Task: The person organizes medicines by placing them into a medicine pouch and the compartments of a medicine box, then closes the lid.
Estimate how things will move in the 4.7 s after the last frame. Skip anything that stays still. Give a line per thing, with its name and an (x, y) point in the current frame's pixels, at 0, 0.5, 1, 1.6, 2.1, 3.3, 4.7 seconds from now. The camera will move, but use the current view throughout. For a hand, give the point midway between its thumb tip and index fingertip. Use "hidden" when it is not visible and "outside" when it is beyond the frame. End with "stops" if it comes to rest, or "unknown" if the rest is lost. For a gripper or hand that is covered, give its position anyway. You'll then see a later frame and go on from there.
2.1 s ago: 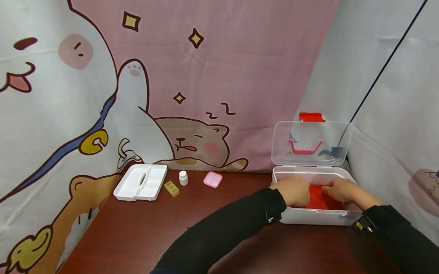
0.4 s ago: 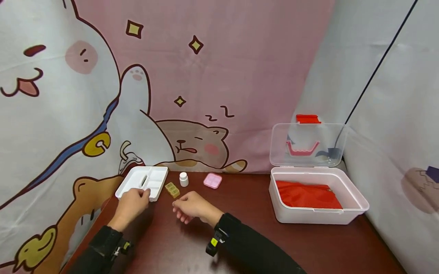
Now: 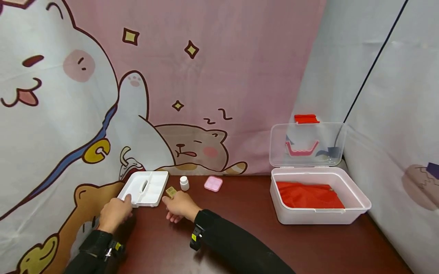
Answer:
white compartment tray: (145, 188) (145, 187) (144, 186) (145, 187) (143, 180) (214, 191) (232, 219)
left hand: (130, 206) (127, 206) (122, 207) (122, 209) (114, 201) (189, 212) (207, 235)
right hand: (166, 207) (168, 202) (161, 204) (159, 206) (159, 203) (243, 214) (260, 228)

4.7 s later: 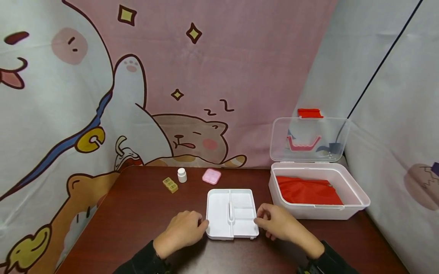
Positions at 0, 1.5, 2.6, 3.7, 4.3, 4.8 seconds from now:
pink square pill case: (212, 177) (215, 177) (216, 173) (222, 220) stops
left hand: (206, 229) (216, 176) (218, 176) (222, 225) (223, 227) (227, 220)
right hand: (259, 223) (257, 211) stops

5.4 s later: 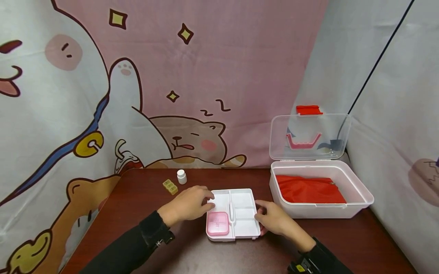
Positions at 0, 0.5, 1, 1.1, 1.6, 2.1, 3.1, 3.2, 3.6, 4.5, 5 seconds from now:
yellow rectangular pill case: (170, 186) (170, 187) (170, 187) (171, 187) (172, 188) (173, 190) (216, 198) (222, 200) (239, 212) (249, 225) (250, 225)
left hand: (216, 204) (181, 186) (171, 184) (171, 185) (171, 188) (174, 192) (220, 201) (226, 203) (243, 215) (250, 227) (249, 228)

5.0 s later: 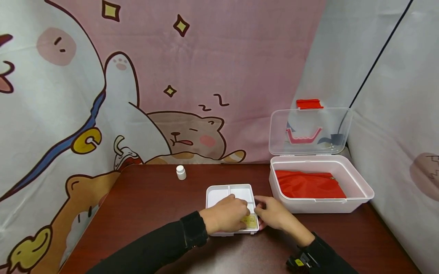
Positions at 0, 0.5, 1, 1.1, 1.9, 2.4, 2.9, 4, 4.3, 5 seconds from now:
small white medicine bottle: (181, 173) (181, 173) (181, 173) (181, 173) (183, 175) (184, 177) (197, 175) (236, 192) (241, 193) (243, 194)
left hand: (248, 224) (248, 222) (237, 198) (231, 193) (187, 175) (185, 175) (196, 175) (238, 190) (243, 192) (244, 196)

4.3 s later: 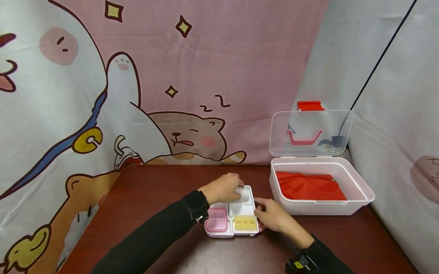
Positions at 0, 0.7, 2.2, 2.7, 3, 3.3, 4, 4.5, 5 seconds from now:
white compartment tray: (231, 212) (231, 212) (229, 211) (229, 211) (228, 209) (228, 203) (259, 183) (289, 174) (303, 174)
small white medicine bottle: (241, 194) (243, 195) (303, 163) stops
left hand: (244, 193) (244, 197) (207, 206) (209, 209) (207, 207) (207, 200) (237, 179) (265, 174) (279, 176)
right hand: (255, 208) (255, 208) (255, 207) (254, 208) (253, 208) (255, 202) (289, 179) (321, 165) (336, 164)

